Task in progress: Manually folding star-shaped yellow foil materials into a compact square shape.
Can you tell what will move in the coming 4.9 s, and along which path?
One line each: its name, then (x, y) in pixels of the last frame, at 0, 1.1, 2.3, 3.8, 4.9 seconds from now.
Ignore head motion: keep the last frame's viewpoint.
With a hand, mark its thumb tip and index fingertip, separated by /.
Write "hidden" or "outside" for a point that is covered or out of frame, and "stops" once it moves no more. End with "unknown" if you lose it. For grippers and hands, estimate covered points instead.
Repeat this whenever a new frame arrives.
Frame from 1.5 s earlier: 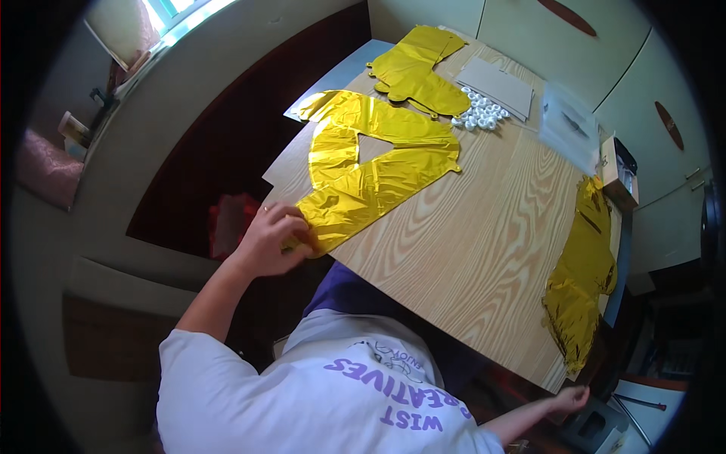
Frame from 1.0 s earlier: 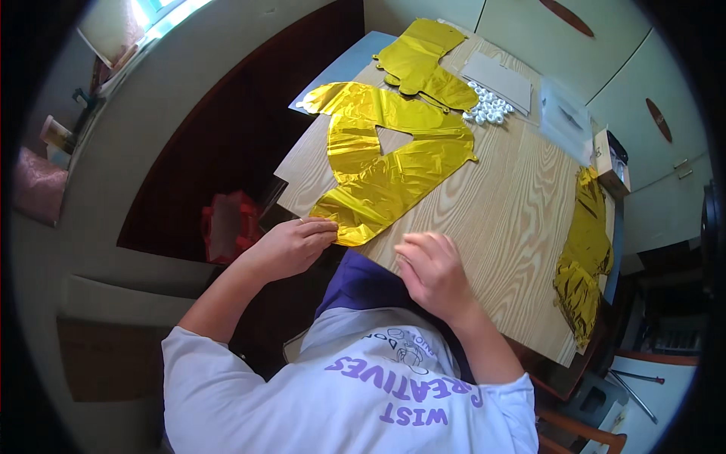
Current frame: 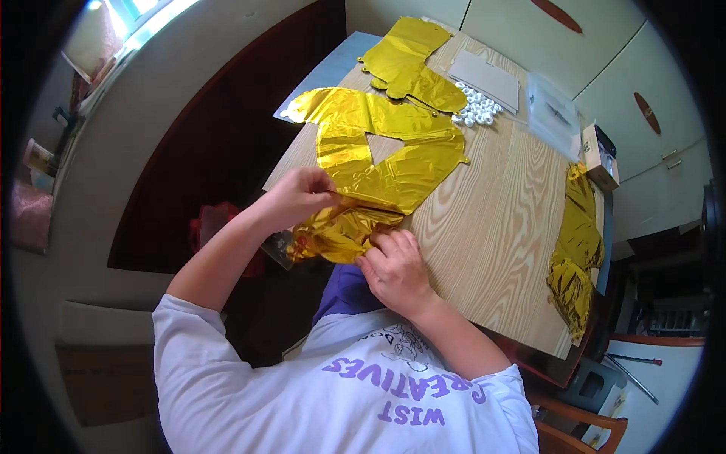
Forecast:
gold foil letter A balloon: (399, 174) (408, 130) (407, 116) (351, 93) (148, 75)
left hand: (337, 199)/(332, 199) (394, 174)/(409, 151) (376, 115)/(368, 113) (331, 73)/(328, 77) (105, 78)/(100, 84)
right hand: (359, 263)/(371, 257) (385, 213)/(405, 185) (412, 158)/(431, 139) (412, 152)/(429, 131) (412, 151)/(428, 129)

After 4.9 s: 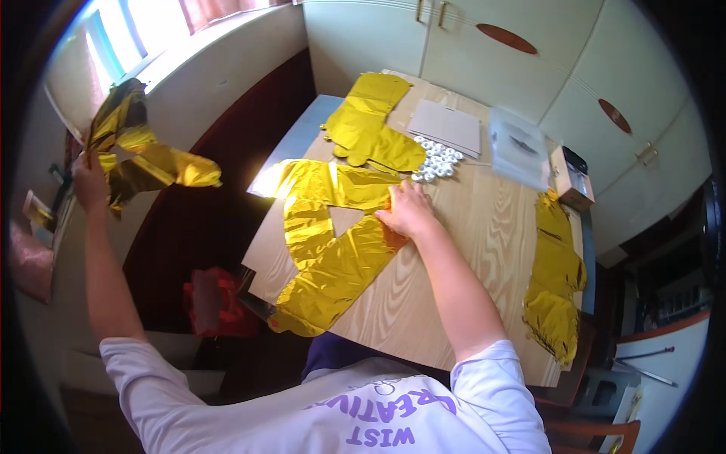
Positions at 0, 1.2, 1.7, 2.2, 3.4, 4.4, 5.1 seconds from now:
gold foil letter A balloon: (134, 148) (485, 253) (470, 286) (477, 307) (460, 290) (517, 309) (517, 309)
left hand: (95, 148)/(91, 151) (394, 178)/(383, 201) (409, 270)/(403, 241) (410, 302)/(432, 267) (351, 315)/(368, 295) (346, 161)/(349, 135) (364, 172)/(361, 145)
right hand: (377, 214)/(393, 188) (506, 270)/(493, 262) (511, 285)/(515, 295) (508, 303)/(519, 285) (489, 299)/(497, 282) (432, 198)/(434, 191) (423, 181)/(422, 169)

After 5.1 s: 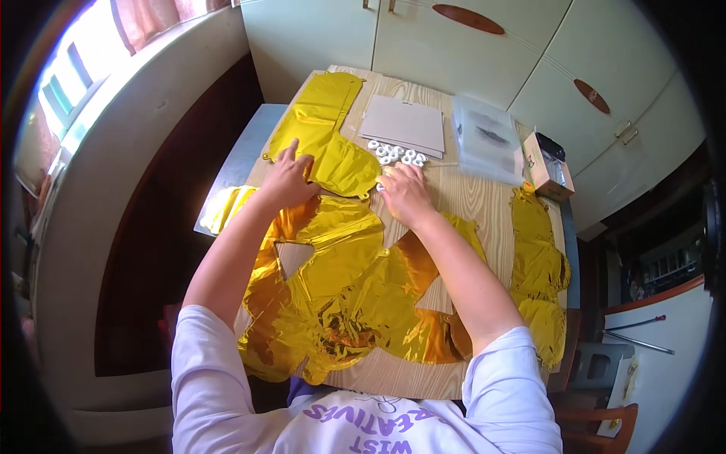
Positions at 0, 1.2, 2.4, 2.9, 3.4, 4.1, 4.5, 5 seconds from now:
gold foil L-shaped balloon: (540, 267) (540, 267) (540, 267) (540, 267) (527, 291) (531, 282) stops
left hand: (314, 189)/(309, 157) (441, 309)/(457, 283) (461, 310)/(473, 286) (464, 328)/(481, 301) (500, 271)/(504, 257) (512, 265)/(518, 243) (519, 256)/(528, 244) (511, 254)/(521, 239)
right hand: (382, 191)/(379, 177) (539, 264)/(542, 268) (506, 349)/(510, 335) (526, 261)/(534, 263) (520, 257)/(526, 260) (530, 255)/(532, 256) (532, 251)/(532, 253) (522, 244)/(527, 244)

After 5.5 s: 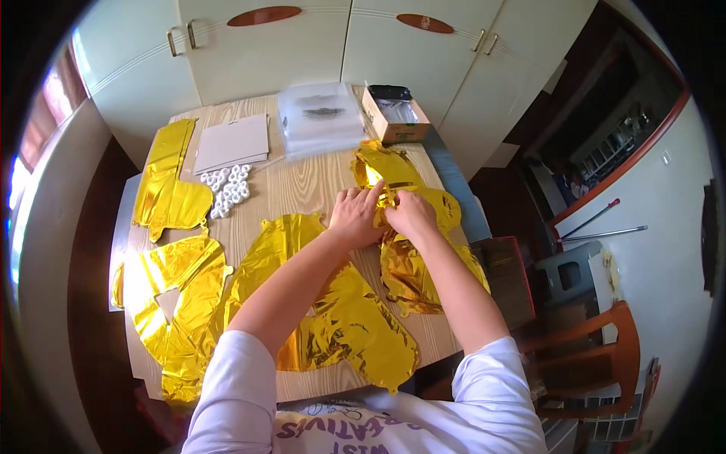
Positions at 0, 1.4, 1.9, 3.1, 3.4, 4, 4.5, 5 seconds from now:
gold foil L-shaped balloon: (417, 233) (418, 213) (497, 263) (500, 268) (420, 257) (351, 277) (336, 323) (308, 299)
left hand: (383, 226)/(380, 180) (392, 220)/(381, 184) (396, 218)/(383, 185) (420, 205)/(412, 207) (404, 252)/(416, 248) (329, 302)/(335, 291) (306, 389)/(313, 389) (263, 374)/(261, 346)
right hand: (389, 206)/(400, 205) (444, 181)/(445, 187) (543, 227)/(538, 223) (529, 215)/(525, 225) (366, 311)/(384, 306) (389, 172)/(378, 188) (334, 187)/(334, 191) (309, 197)/(320, 197)

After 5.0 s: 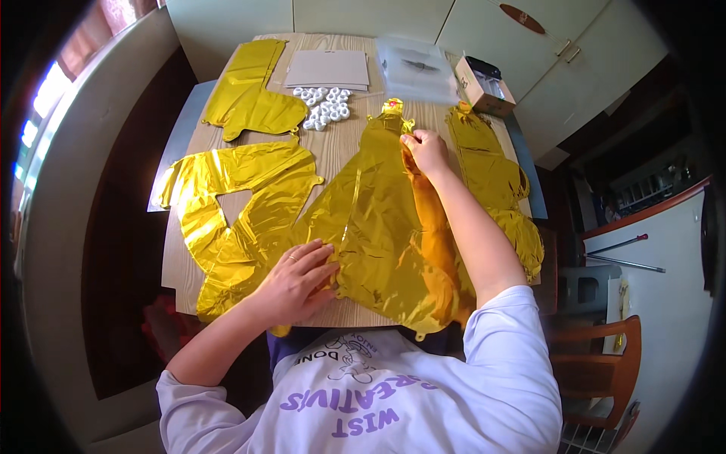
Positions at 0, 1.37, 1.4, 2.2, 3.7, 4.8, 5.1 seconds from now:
gold foil L-shaped balloon: (391, 227) (378, 226) (377, 227) (389, 228) stops
left hand: (329, 295)/(337, 264) (334, 249)/(345, 228) (337, 250)/(347, 229) (354, 255)/(359, 229) (377, 238)/(381, 213) (284, 137)/(285, 130) (275, 136)/(275, 134)
right hand: (402, 137)/(410, 140) (420, 215)/(427, 196) (421, 245)/(426, 224) (433, 300)/(433, 280) (432, 298)/(431, 278) (317, 133)/(316, 130) (301, 131)/(302, 128)

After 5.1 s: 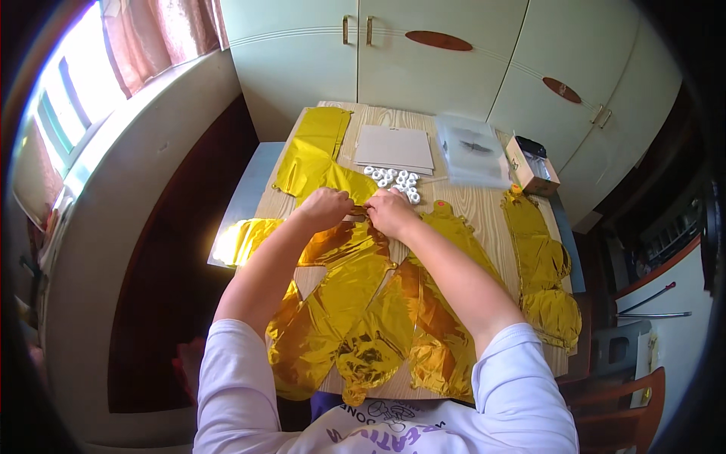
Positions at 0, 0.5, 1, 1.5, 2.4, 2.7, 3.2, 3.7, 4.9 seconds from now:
gold foil L-shaped balloon: (315, 159) (316, 155) (316, 158) (319, 157) (320, 156) (319, 152) (320, 154) (288, 144) (408, 341)
left hand: (343, 210)/(342, 208) (337, 187)/(334, 175) (338, 210)/(351, 193) (343, 215)/(344, 209) (343, 189)/(338, 185) (342, 184)/(333, 171) (338, 179)/(329, 181) (257, 132)/(256, 137) (460, 374)/(477, 356)
right hand: (370, 210)/(370, 206) (366, 201)/(369, 199) (370, 197)/(367, 186) (374, 196)/(369, 186) (351, 210)/(347, 206) (359, 212)/(361, 216) (362, 199)/(358, 197) (361, 205)/(359, 202) (520, 338)/(496, 289)

